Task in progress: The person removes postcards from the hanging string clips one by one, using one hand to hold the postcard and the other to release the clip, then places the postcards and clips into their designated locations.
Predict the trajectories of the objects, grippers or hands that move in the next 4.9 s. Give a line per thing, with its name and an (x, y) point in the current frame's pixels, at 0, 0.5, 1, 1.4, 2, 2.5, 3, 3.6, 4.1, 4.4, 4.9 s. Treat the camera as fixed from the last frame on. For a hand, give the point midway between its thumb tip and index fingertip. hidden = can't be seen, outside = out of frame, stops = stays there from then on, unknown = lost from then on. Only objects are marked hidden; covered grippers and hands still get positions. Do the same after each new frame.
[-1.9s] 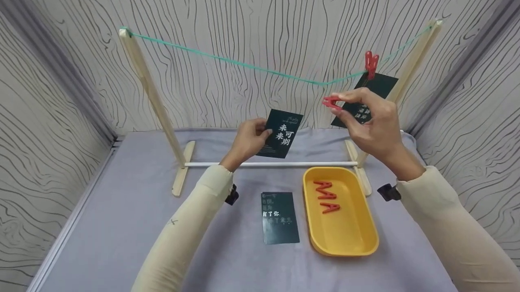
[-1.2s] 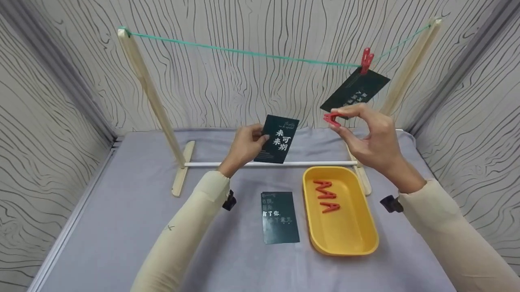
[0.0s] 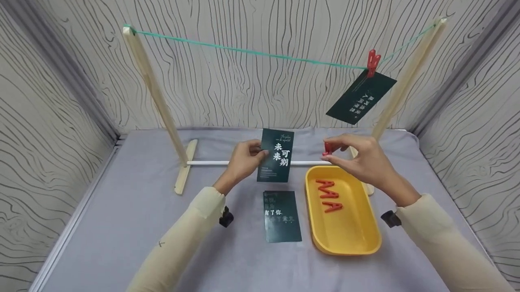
dark green postcard with four large white characters: (276, 155) (272, 168) (277, 179) (280, 193) (282, 203) (282, 211) (284, 216) stops
red plastic clothespin: (327, 149) (327, 164) (324, 185) (328, 195) (324, 211) (325, 214) stops
left hand: (275, 156) (270, 167) (274, 179) (278, 191) (280, 200) (280, 208) (278, 208) stops
right hand: (330, 159) (328, 176) (327, 195) (327, 207) (322, 224) (326, 228) (331, 229) (331, 229) (329, 227) (327, 225) (328, 222)

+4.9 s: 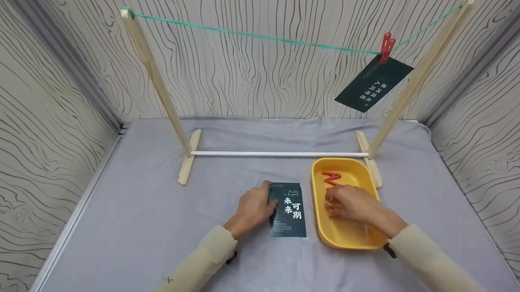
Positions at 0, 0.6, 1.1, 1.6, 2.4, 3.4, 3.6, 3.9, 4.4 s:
left hand: (280, 199) (281, 186) (284, 169) (284, 163) (285, 155) (283, 141) (286, 137) (289, 140) (290, 143)
right hand: (333, 215) (334, 200) (346, 185) (356, 167) (380, 137) (407, 69) (404, 66) (401, 64) (398, 58)

